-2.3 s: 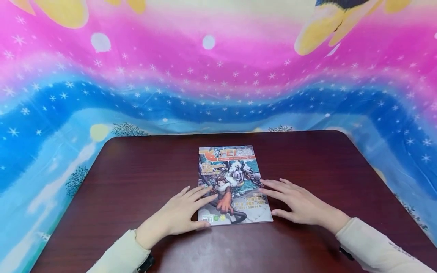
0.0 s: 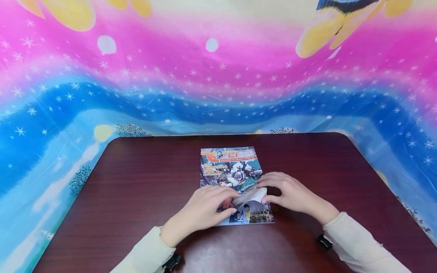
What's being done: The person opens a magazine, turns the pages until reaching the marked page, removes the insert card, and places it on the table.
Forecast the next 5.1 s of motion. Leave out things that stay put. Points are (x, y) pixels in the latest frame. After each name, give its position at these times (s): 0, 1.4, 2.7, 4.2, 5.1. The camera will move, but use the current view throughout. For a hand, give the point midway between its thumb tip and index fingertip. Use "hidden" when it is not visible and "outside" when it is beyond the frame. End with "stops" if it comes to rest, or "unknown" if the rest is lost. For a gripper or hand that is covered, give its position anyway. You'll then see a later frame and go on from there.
illustrated magazine: (234, 185) (228, 183) (200, 184) stops
left hand: (240, 204) (194, 177) (133, 209) (152, 215) (194, 200)
right hand: (261, 195) (264, 192) (265, 209) (260, 197) (246, 186)

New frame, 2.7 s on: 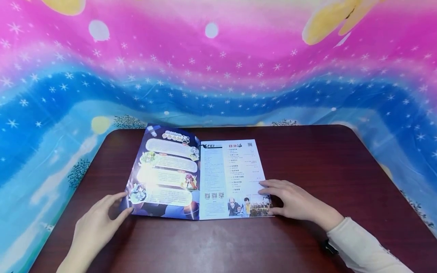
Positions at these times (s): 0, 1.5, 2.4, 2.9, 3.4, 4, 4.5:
left hand: (131, 203) (151, 209) (193, 195) (234, 193) (236, 191) (225, 184) (178, 180)
right hand: (266, 203) (261, 192) (246, 181) (240, 186) (239, 186) (257, 176) (261, 199)

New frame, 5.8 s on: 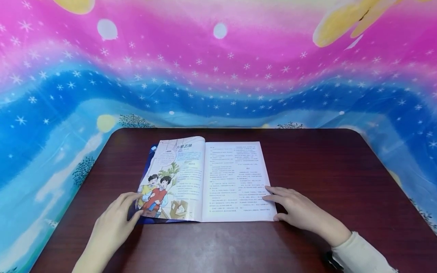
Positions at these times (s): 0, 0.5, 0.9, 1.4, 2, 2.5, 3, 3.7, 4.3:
left hand: (143, 204) (148, 211) (149, 211) (150, 213) (164, 200) (208, 198) (236, 190) (226, 181) (190, 176)
right hand: (272, 210) (272, 210) (271, 210) (269, 203) (264, 192) (254, 185) (244, 180) (249, 175) (264, 180)

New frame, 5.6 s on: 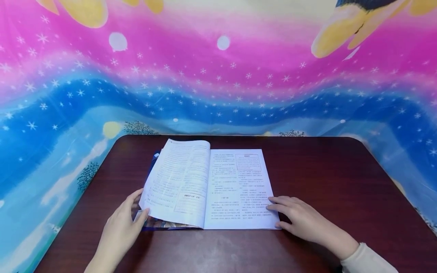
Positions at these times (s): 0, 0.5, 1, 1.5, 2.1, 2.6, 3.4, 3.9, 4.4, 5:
left hand: (146, 200) (148, 211) (156, 213) (160, 211) (160, 212) (160, 212) (173, 207) (220, 199) (236, 194) (221, 184)

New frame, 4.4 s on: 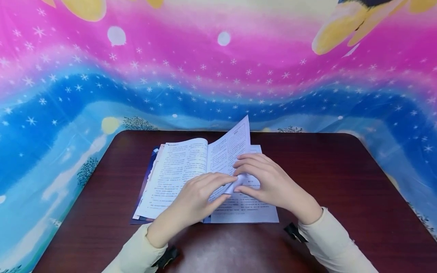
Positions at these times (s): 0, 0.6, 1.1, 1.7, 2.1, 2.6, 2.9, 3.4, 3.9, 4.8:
left hand: (236, 189) (221, 180) (194, 179) (164, 185) (154, 194) (146, 200) (147, 206) (159, 206) (159, 206) (161, 202)
right hand: (237, 184) (239, 176) (249, 187) (262, 200) (267, 205) (270, 210) (271, 210) (272, 211) (271, 209) (267, 196)

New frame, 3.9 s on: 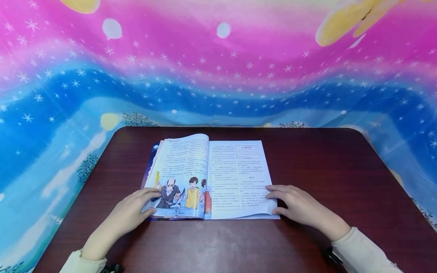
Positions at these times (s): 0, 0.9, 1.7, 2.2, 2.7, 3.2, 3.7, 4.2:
left hand: (160, 204) (162, 200) (213, 198) (236, 185) (234, 180) (211, 173) (175, 176) (157, 187)
right hand: (272, 206) (268, 193) (250, 180) (242, 177) (240, 175) (249, 173) (261, 186) (270, 196)

